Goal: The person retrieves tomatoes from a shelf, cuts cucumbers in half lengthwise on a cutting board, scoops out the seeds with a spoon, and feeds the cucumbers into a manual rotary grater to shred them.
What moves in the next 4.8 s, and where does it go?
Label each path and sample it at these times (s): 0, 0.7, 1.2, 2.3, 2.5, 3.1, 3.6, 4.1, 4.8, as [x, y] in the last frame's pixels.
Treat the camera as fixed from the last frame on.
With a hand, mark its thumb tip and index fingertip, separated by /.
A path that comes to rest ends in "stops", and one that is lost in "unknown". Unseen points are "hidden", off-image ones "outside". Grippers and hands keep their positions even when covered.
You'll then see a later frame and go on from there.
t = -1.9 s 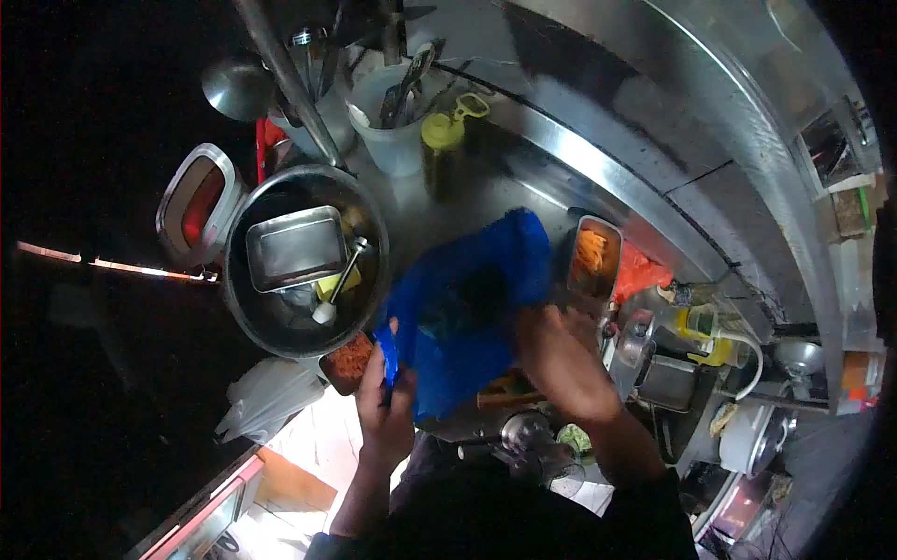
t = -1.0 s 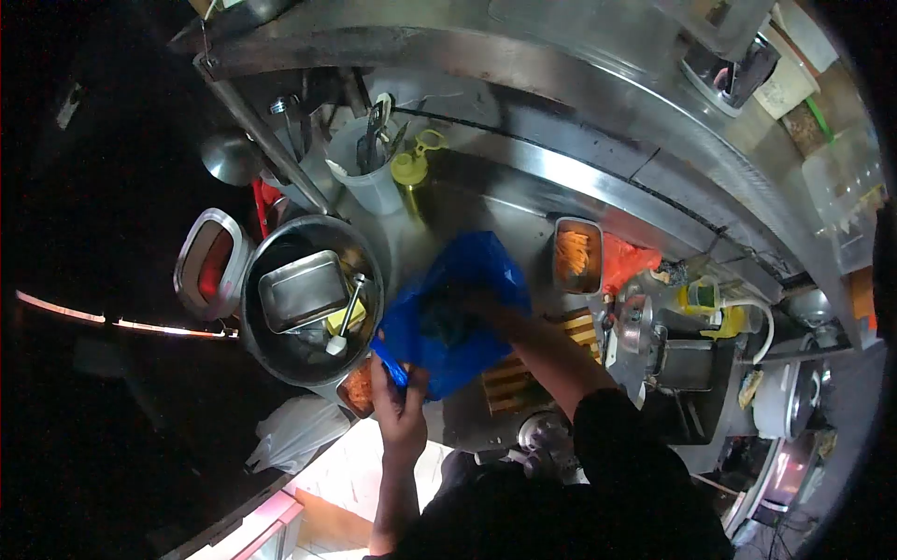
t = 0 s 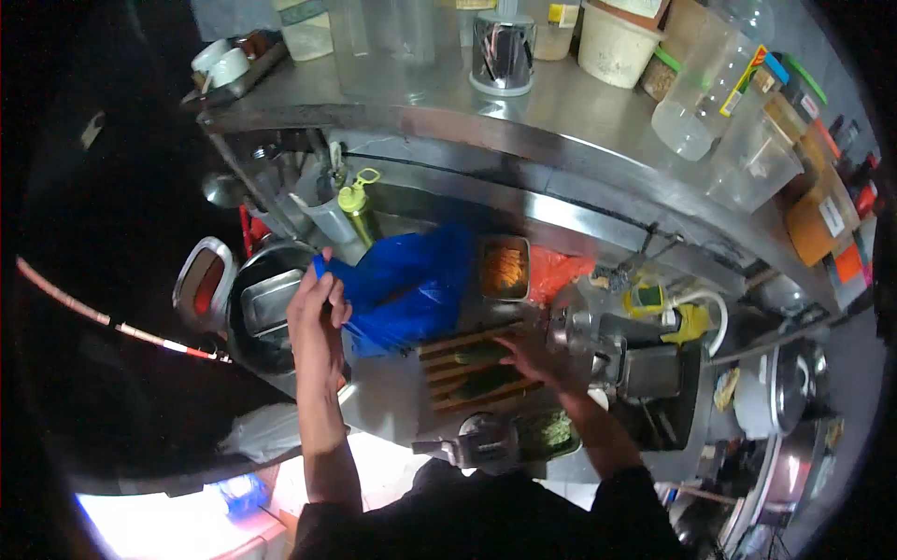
blue plastic bag: [404, 290] outside outside hidden hidden hidden hidden hidden hidden
green cucumber: [481, 354] [490, 507] hidden hidden hidden hidden hidden hidden hidden
right hand: [504, 358]/[497, 332] [489, 490]/[484, 486] outside unknown

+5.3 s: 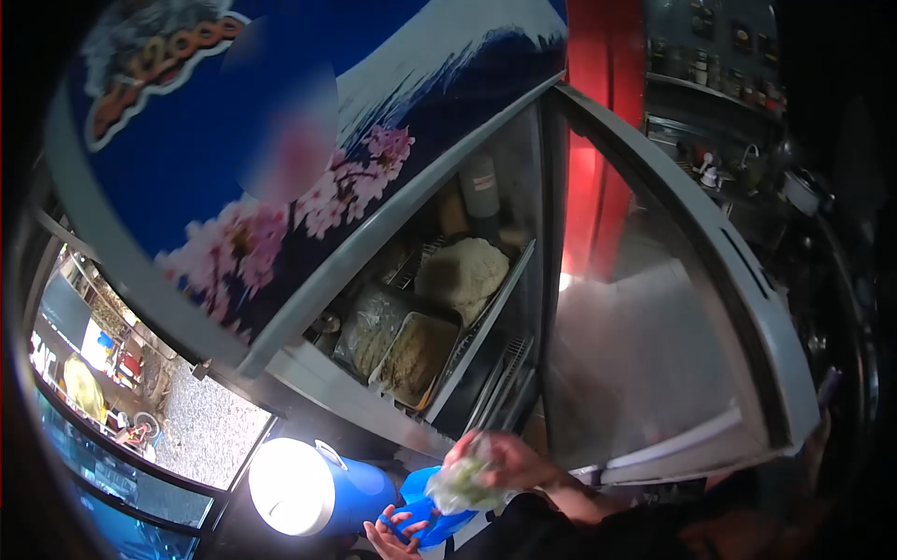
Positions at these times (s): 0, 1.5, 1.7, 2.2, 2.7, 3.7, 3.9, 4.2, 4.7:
blue plastic bag: [425, 511] hidden outside [503, 545] [604, 469] [728, 288] [753, 268] [770, 252] [847, 300]
glass refrigerator door: [659, 308] hidden [632, 369] [499, 330] [508, 286] hidden hidden hidden hidden

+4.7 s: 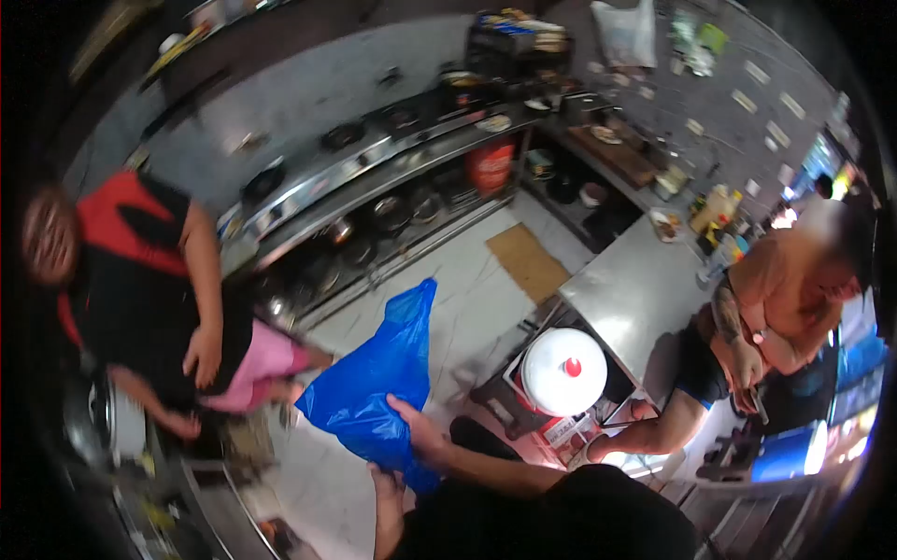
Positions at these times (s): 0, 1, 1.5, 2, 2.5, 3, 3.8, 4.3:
blue plastic bag: [376, 392] [516, 112] outside outside outside outside outside outside
left hand: [370, 460]/[368, 435] [494, 97]/[501, 102] [496, 57]/[499, 62] outside outside outside outside outside
right hand: [389, 398]/[372, 406] [495, 103]/[503, 93] outside outside outside outside outside outside

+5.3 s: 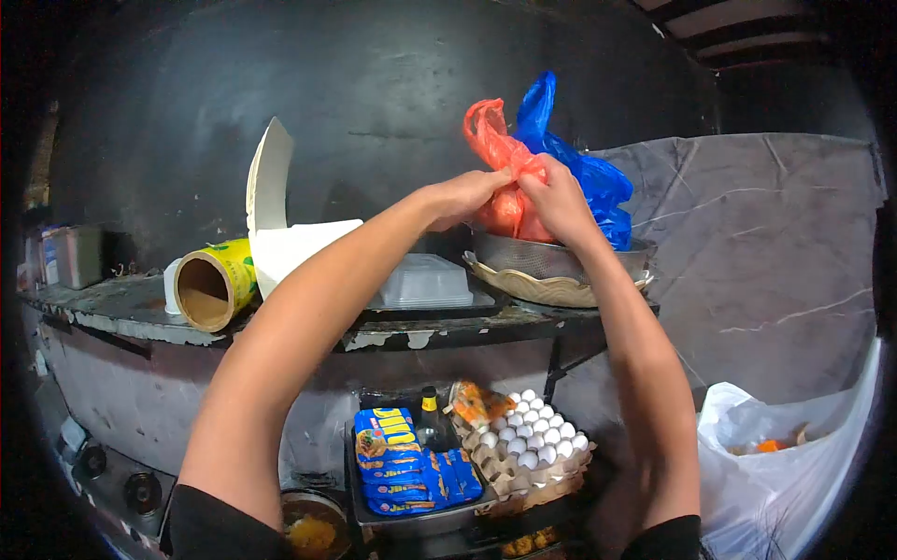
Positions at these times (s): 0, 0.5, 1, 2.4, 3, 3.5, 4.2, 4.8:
red plastic bag: [509, 182] [524, 180] [518, 156] hidden hidden hidden hidden hidden
left hand: [519, 166]/[521, 192] [522, 219]/[527, 205] [524, 170]/[522, 168] [584, 527]/[605, 509] outside outside unknown
right hand: [526, 175]/[528, 169] [533, 167]/[541, 164] [519, 168]/[553, 151] [653, 476]/[664, 461] unknown

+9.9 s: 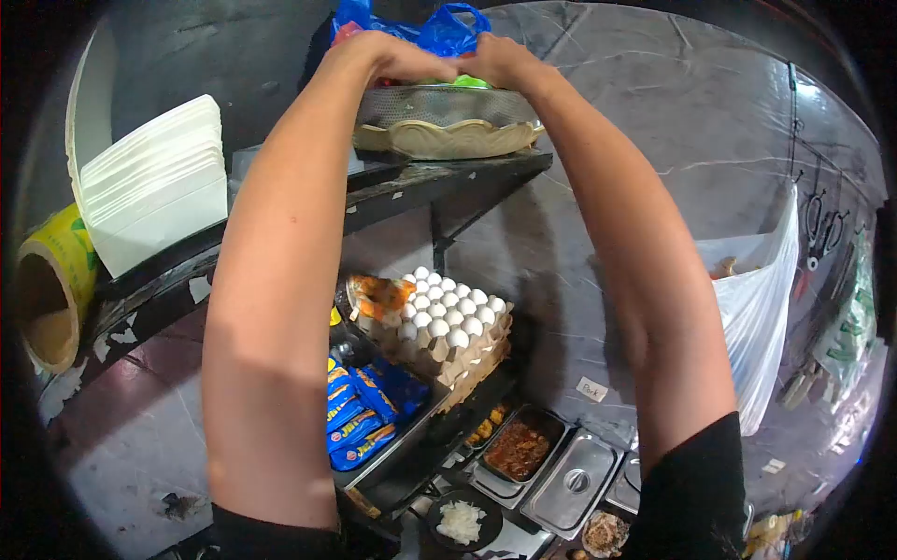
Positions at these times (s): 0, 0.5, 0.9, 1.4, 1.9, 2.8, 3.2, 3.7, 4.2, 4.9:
green plastic bag: [469, 83] [491, 73] [398, 77] [505, 83] stops
orange-red tomato: hidden hidden hidden hidden hidden [681, 453] [698, 541] hidden hidden outside
orange-red tomato: hidden hidden hidden hidden hidden [673, 488] [686, 557] hidden hidden outside
red tomato: hidden hidden hidden hidden hidden hidden [639, 539] outside outside outside
small brown onion: [577, 554] [577, 554] [577, 554] [577, 554] [577, 554] [577, 554] [577, 554] [579, 555] [570, 533] [551, 492]
left hand: [442, 82]/[422, 89] [441, 95]/[424, 100] [414, 72]/[391, 75] [416, 92]/[394, 90] [439, 97]/[406, 92] outside [644, 552]/[642, 536] outside [565, 558]/outside outside
right hand: [448, 63]/[472, 59] [433, 41]/[453, 41] [431, 92]/[431, 85] [413, 66]/[413, 52] [455, 91]/[454, 81] [692, 466]/[682, 435] [695, 540]/[703, 534] [643, 554]/[652, 545] [634, 547]/[638, 538] outside

